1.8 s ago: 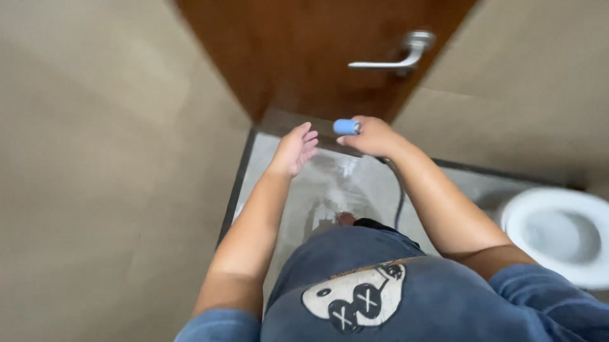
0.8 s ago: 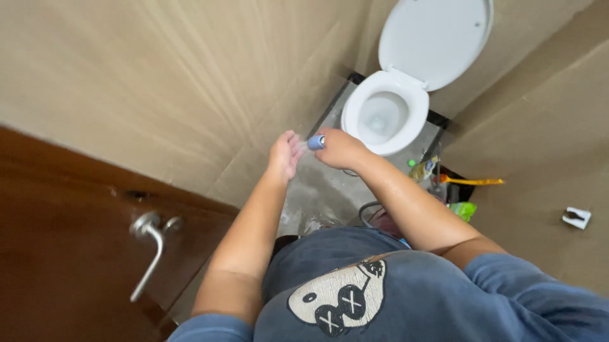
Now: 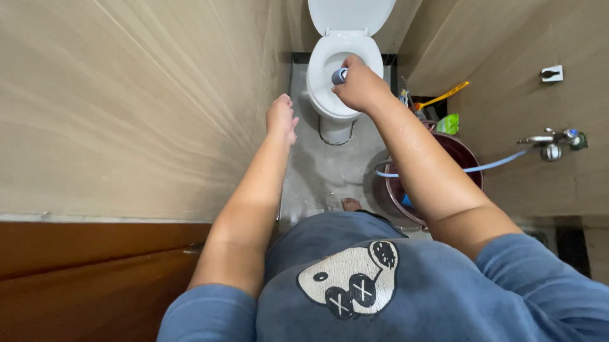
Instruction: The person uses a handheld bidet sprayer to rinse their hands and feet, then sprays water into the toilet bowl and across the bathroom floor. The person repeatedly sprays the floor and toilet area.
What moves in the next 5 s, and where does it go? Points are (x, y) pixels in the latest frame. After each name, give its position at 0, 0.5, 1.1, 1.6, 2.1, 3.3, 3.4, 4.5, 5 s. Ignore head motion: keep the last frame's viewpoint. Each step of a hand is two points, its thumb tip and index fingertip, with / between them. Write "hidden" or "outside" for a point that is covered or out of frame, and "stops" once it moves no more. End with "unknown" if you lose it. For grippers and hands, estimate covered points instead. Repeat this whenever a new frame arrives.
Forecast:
blue bidet sprayer with hose: (342, 77) (338, 69) (388, 100) (474, 57) (452, 81) outside outside outside outside
left hand: (289, 99)/(290, 95) (291, 102)/(293, 99) (356, 101)/(347, 106) (376, 90)/(374, 93) (372, 95)/(370, 96) outside outside outside outside
right hand: (336, 88)/(346, 70) (329, 79)/(342, 62) (382, 111)/(392, 94) (459, 61)/(479, 54) (434, 99)/(453, 81) outside outside outside outside

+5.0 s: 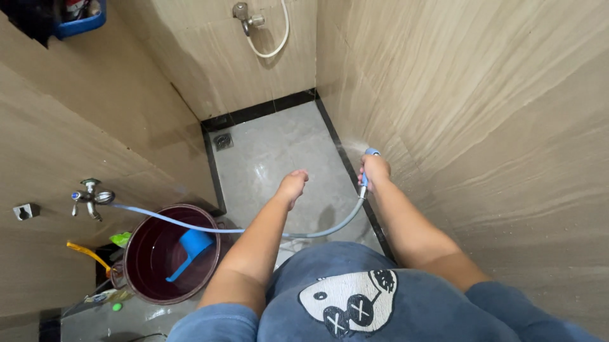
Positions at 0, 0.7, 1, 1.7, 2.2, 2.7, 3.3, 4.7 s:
blue bidet sprayer with hose: (367, 169) (362, 137) (353, 136) (325, 135) (304, 138) (294, 147) (281, 153) (302, 157)
left hand: (308, 176)/(309, 174) (279, 179)/(281, 173) (283, 178)/(285, 171) (279, 177)/(281, 170) (268, 178)/(270, 170) (265, 180)/(267, 172) (262, 184)/(264, 176) (267, 189)/(269, 181)
right hand: (361, 162)/(359, 165) (353, 138)/(350, 142) (344, 138)/(342, 143) (315, 138)/(314, 141) (297, 144)/(298, 151) (287, 154)/(289, 160) (275, 164)/(277, 167) (299, 165)/(300, 169)

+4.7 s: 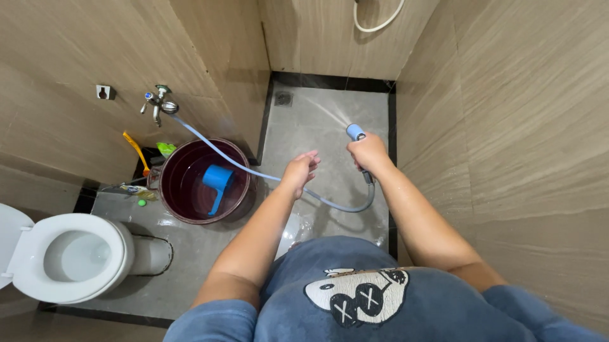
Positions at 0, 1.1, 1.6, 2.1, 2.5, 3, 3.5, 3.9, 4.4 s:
blue bidet sprayer with hose: (359, 143) (382, 163) (416, 185) (422, 178) (408, 168) (385, 159) (358, 146) (350, 150) (359, 117)
left hand: (311, 158)/(316, 152) (326, 163)/(331, 158) (338, 168)/(343, 164) (341, 168)/(346, 164) (341, 164)/(346, 160) (334, 161)/(339, 156) (362, 166)/(354, 147) (355, 158)/(353, 166) (364, 107)/(365, 129)
right hand: (353, 149)/(352, 153) (369, 159)/(368, 163) (407, 181)/(402, 183) (413, 173)/(408, 176) (397, 164)/(393, 171) (375, 155)/(374, 162) (347, 134)/(351, 143) (342, 145)/(346, 151) (361, 100)/(361, 118)

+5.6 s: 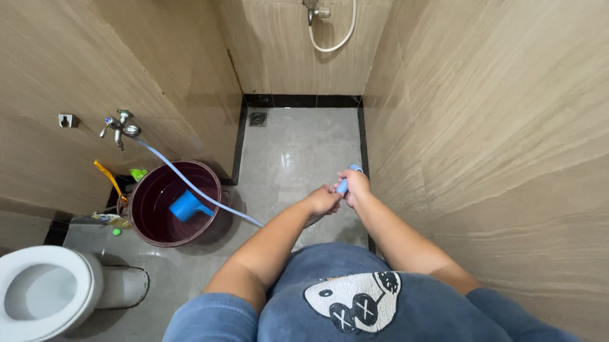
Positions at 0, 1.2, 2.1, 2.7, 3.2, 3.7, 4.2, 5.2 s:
blue bidet sprayer with hose: (346, 181) (342, 188) (339, 187) (334, 184) (335, 178) (339, 174) (340, 171) (356, 194)
left hand: (343, 196)/(341, 201) (342, 202)/(338, 209) (338, 200)/(333, 204) (334, 196)/(329, 203) (336, 190)/(329, 196) (339, 188)/(331, 190) (338, 183)/(331, 186) (347, 203)/(341, 205)
right hand: (337, 174)/(341, 174) (333, 181)/(335, 183) (330, 178)/(332, 181) (324, 175)/(327, 178) (328, 167)/(330, 171) (332, 163)/(333, 168) (335, 158)/(336, 164) (357, 179)/(355, 185)

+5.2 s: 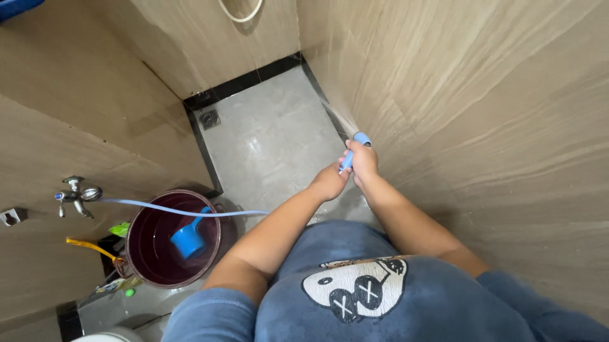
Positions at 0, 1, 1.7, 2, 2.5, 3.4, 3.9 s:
blue bidet sprayer with hose: (352, 155) (432, 210) (401, 314) (367, 297) (369, 302) (361, 280) (366, 280)
left hand: (350, 168)/(342, 171) (351, 226)/(340, 225) (325, 280)/(317, 277) (291, 274)/(287, 269) (293, 275)/(290, 271) (280, 289)/(277, 281) (282, 284)/(281, 273)
right hand: (347, 140)/(347, 147) (445, 193)/(439, 202) (417, 309)/(413, 311) (380, 289)/(376, 292) (384, 292)/(379, 294) (367, 260)/(363, 267) (373, 261)/(369, 268)

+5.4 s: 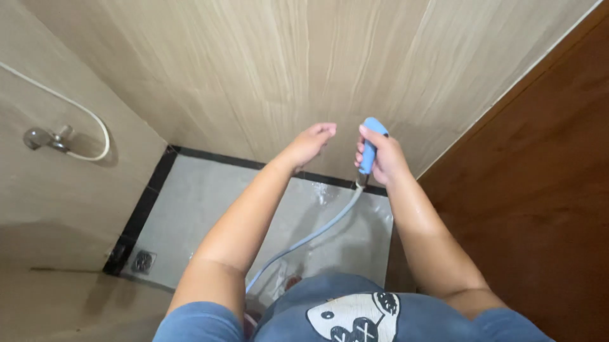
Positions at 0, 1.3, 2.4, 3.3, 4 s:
blue bidet sprayer with hose: (370, 148) (257, 172) (190, 162) (170, 173) (198, 133)
left hand: (336, 132)/(335, 128) (250, 152)/(255, 153) (179, 154)/(183, 160) (197, 183)/(196, 186) (222, 151)/(218, 148)
right hand: (360, 129)/(361, 141) (243, 178)/(241, 166) (173, 167)/(180, 170) (158, 180)/(157, 178) (187, 135)/(189, 132)

